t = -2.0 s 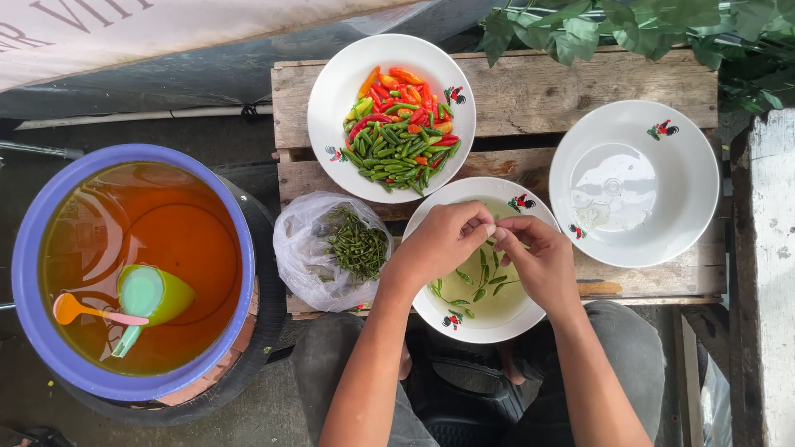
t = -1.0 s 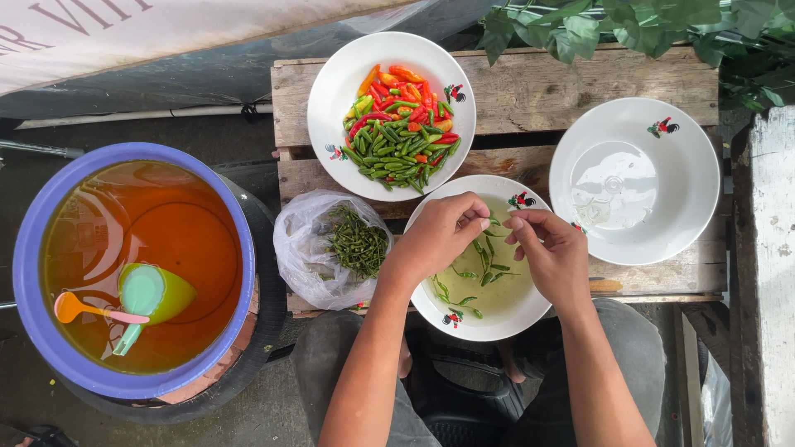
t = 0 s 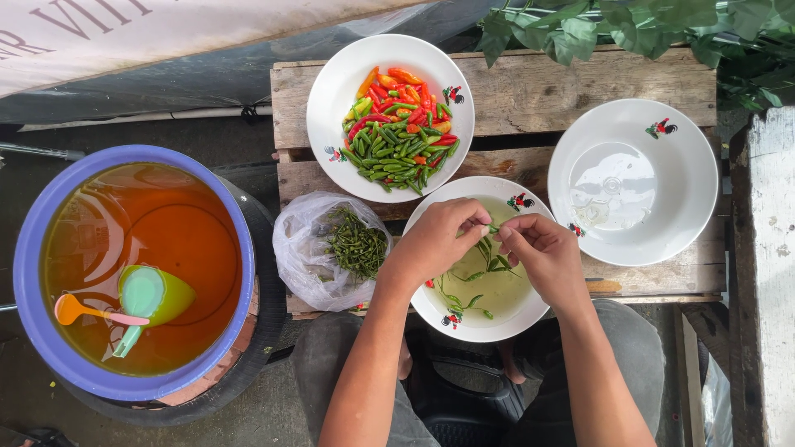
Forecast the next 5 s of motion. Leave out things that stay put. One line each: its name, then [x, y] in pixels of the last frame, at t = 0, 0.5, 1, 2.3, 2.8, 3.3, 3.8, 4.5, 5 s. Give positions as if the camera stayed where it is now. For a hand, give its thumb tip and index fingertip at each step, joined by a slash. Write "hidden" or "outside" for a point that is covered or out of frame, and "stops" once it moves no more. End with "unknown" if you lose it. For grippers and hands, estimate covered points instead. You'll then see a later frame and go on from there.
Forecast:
handful of green chili peppers: [493, 231] [490, 231] [487, 236] [492, 234] [491, 230] [489, 232] [488, 235] [485, 239] [470, 285]
left hand: [481, 229]/[486, 229] [482, 231]/[487, 228] [484, 232]/[488, 228] [486, 232]/[493, 227] [481, 227]/[487, 224] [481, 235]/[478, 227] [478, 239]/[471, 225] [452, 249]/[464, 232] [462, 272]/[460, 260]
right hand: [503, 231]/[503, 232] [496, 232]/[497, 229] [494, 229]/[492, 230] [497, 229]/[497, 230] [506, 229]/[506, 229] [502, 229]/[504, 227] [449, 156]/[444, 147] [499, 256]/[490, 227] [474, 297]/[481, 262]

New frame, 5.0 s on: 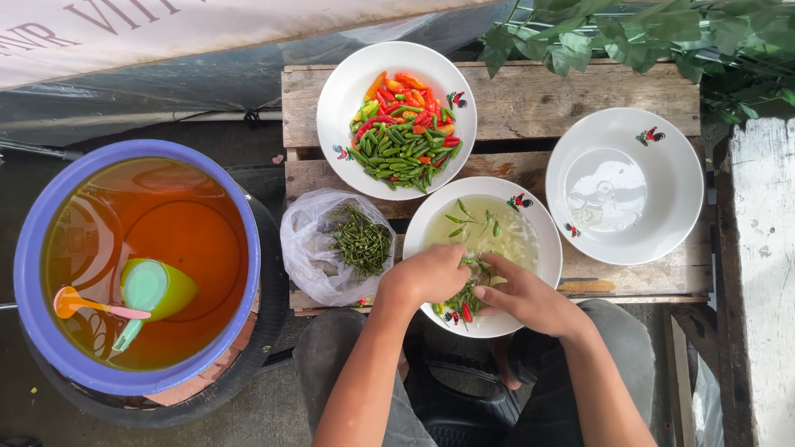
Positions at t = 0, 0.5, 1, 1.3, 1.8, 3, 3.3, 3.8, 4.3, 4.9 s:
small red chili pepper: [466, 312] [469, 272] hidden hidden hidden [467, 267] hidden hidden hidden [489, 218]
handful of green chili peppers: [473, 278] [490, 251] [488, 223] [483, 225] [490, 235] [486, 235] [480, 236] [487, 235] [494, 222] [493, 234]
left hand: [465, 265]/[462, 256] [477, 240]/[483, 250] [471, 221]/[477, 199] [475, 225]/[467, 206] [499, 212]/[490, 225] [474, 235]/[461, 224] [480, 252]/[465, 241] [484, 231]/[483, 238] [497, 215]/[499, 225] [473, 223]/[484, 225]
right hand: [477, 289]/[483, 258] [498, 256]/[494, 240] [509, 236]/[510, 207] [488, 245]/[499, 211] [501, 240]/[495, 229] [500, 247]/[501, 230] [486, 256]/[496, 224] [496, 248]/[493, 238] [513, 248]/[510, 240] [483, 248]/[487, 242]

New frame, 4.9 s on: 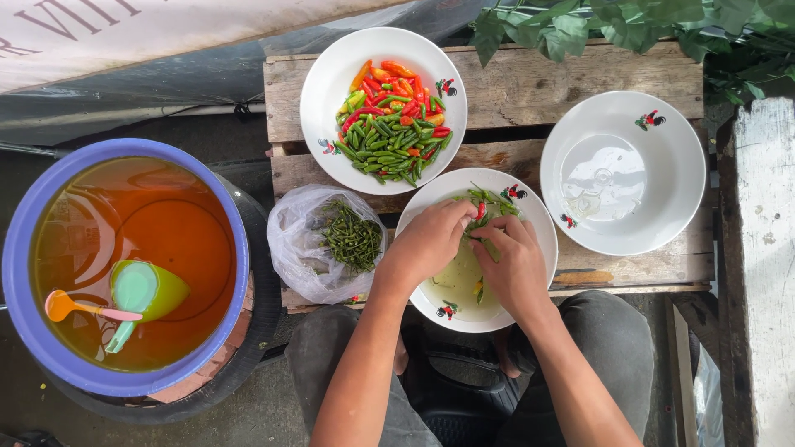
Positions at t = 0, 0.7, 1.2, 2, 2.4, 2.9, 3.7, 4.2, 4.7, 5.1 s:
left hand: [463, 217]/[475, 218] [471, 224]/[468, 234] [465, 216]/[460, 235] [470, 229]/[462, 237] [469, 226]/[460, 236] [469, 225]/[458, 231] [470, 223]/[469, 233] stops
right hand: [476, 241]/[479, 236] [480, 233]/[479, 223] [492, 225]/[490, 221] [476, 231]/[477, 221] [483, 232]/[483, 225] [505, 212]/[495, 220] [485, 228]/[484, 222] [486, 228]/[488, 222] [483, 229]/[483, 221] [477, 234]/[479, 226]

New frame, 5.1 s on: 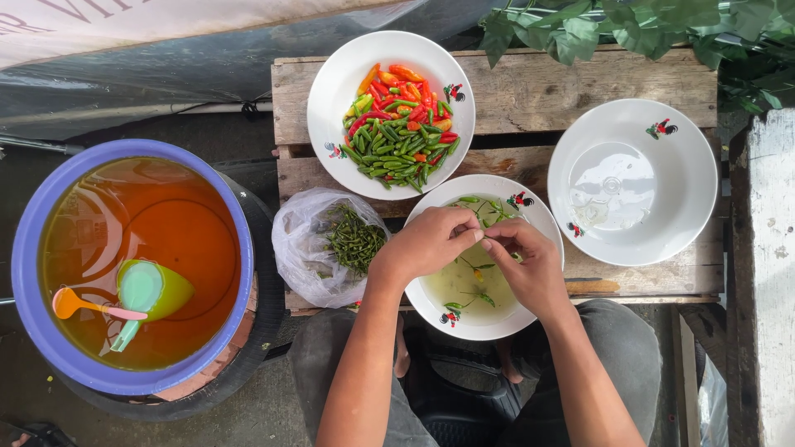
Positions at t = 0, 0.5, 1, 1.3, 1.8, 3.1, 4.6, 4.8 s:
right hand: [483, 242]/[485, 234] [492, 238]/[492, 234] [500, 232]/[495, 229] [490, 239]/[488, 232] [493, 238]/[493, 232] [494, 236]/[497, 231] [495, 239]/[494, 234] [504, 232]/[503, 231]

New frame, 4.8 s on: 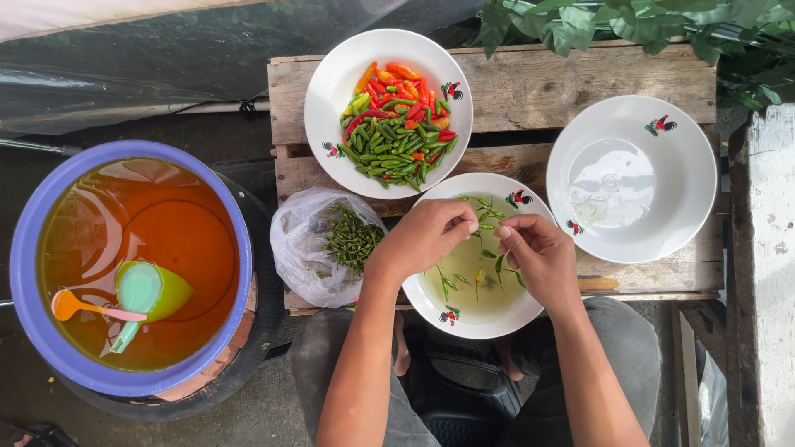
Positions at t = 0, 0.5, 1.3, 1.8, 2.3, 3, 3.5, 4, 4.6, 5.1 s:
handful of green chili peppers: [488, 226] [487, 226] [488, 228] [489, 228] [492, 228] [507, 236] [523, 248] [508, 252] hidden hidden
left hand: [471, 226]/[464, 237] [471, 233]/[467, 238] [478, 225]/[465, 239] [479, 226]/[470, 236] [485, 225]/[480, 241] [504, 234]/[502, 249] [512, 247]/[516, 244] [491, 266]/[493, 265] [343, 261]/[343, 257] [336, 249]/[336, 241]
right hand: [503, 231]/[501, 229] [506, 226]/[501, 221] [496, 236]/[498, 232] [494, 236]/[495, 232] [495, 235]/[496, 229] [513, 234]/[505, 233] [534, 244]/[520, 241] [514, 251]/[501, 247] [407, 171]/[408, 163] [405, 169]/[400, 159]

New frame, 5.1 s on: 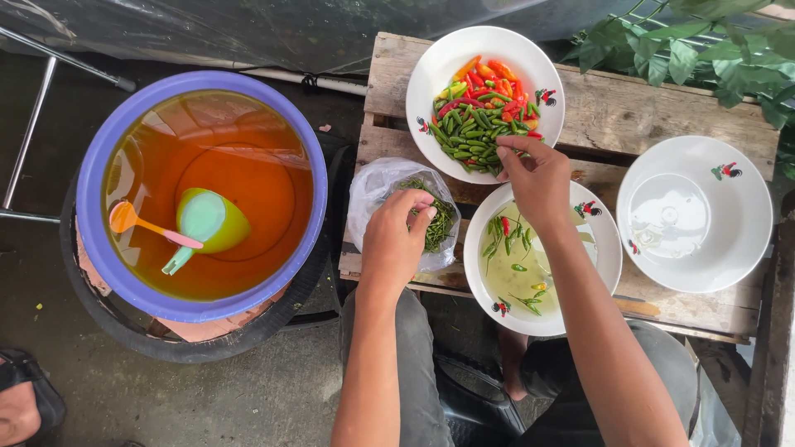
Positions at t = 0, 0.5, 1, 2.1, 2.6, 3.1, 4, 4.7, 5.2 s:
small red chili pepper: [504, 226] hidden hidden [552, 214] [547, 231] [568, 273] hidden [592, 276] [592, 276]
left hand: [432, 211]/[431, 204] [508, 220]/[519, 211] [531, 244]/[516, 238] [553, 221]/[563, 205] [555, 231]/[558, 220] [559, 242]/[558, 244] [562, 220]/[558, 207] [561, 235]/[536, 219] [563, 219]/[565, 230]
right hand: [506, 153]/[502, 143] [570, 206]/[573, 191] [548, 246]/[552, 221] [602, 228]/[598, 215] [556, 239]/[550, 212] [582, 265]/[562, 266] [567, 289]/[544, 244] [567, 247]/[561, 216] [578, 238]/[569, 228]

